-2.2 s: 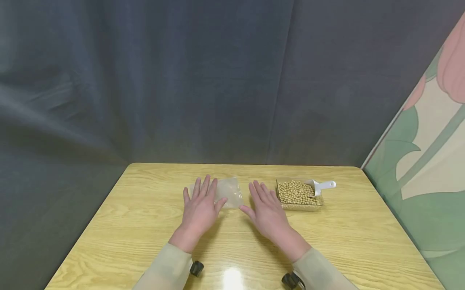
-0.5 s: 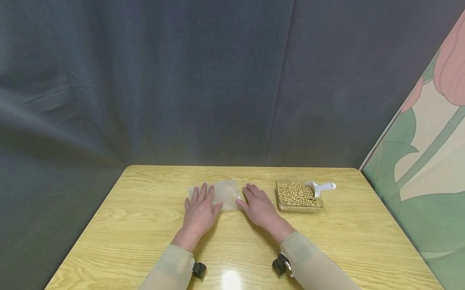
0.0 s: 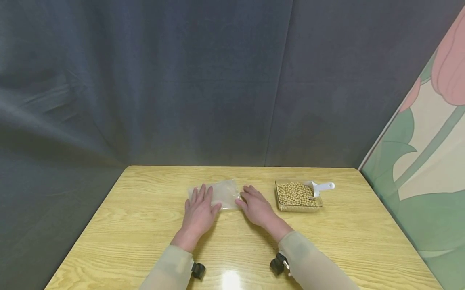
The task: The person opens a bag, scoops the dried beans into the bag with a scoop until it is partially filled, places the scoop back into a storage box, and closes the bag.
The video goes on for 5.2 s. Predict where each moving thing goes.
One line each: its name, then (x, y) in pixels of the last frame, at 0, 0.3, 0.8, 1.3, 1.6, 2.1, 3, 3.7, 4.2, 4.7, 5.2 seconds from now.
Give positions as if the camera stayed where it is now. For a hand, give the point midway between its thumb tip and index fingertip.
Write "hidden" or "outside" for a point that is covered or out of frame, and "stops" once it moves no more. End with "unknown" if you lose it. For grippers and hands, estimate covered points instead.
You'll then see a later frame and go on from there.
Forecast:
clear plastic zip bag: (218, 193) (218, 194) (218, 194) (218, 195) (219, 195) (222, 193) (222, 181) (220, 181) (218, 182) (220, 181) (222, 181)
right hand: (244, 197) (243, 195) (245, 196) (243, 206) (245, 208) (248, 201) (249, 195) (252, 192) (250, 188) (246, 191) (247, 192)

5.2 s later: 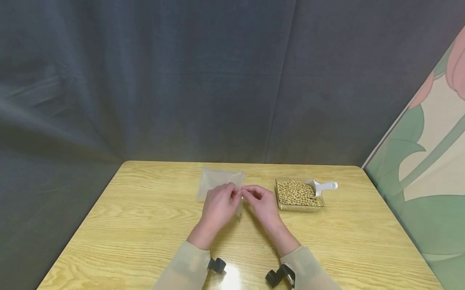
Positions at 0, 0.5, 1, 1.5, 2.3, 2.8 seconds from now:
clear plastic zip bag: (220, 180) (221, 180) (228, 180) (234, 190) stops
left hand: (244, 194) (244, 195) (242, 194) (231, 193) stops
right hand: (246, 191) (245, 190) (248, 191) (253, 191) (257, 189) (260, 185)

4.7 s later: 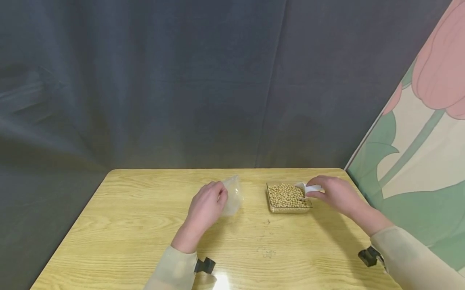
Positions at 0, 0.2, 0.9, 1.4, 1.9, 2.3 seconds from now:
right hand: (313, 191) (316, 189) (322, 190) (316, 193) stops

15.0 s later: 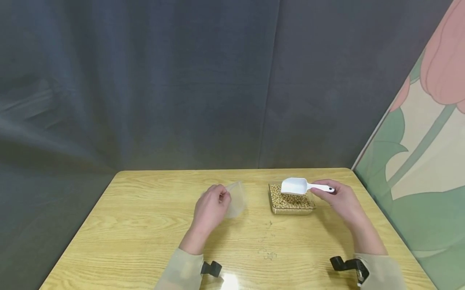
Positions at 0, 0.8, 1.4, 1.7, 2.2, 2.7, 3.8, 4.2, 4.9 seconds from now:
white plastic scoop: (302, 187) (309, 192) (301, 195) (299, 195) (297, 195) (298, 195) (302, 190) (296, 189) (263, 193)
right hand: (316, 187) (321, 194) (313, 197) (310, 197) (309, 197) (311, 198) (316, 193) (311, 191) (281, 194)

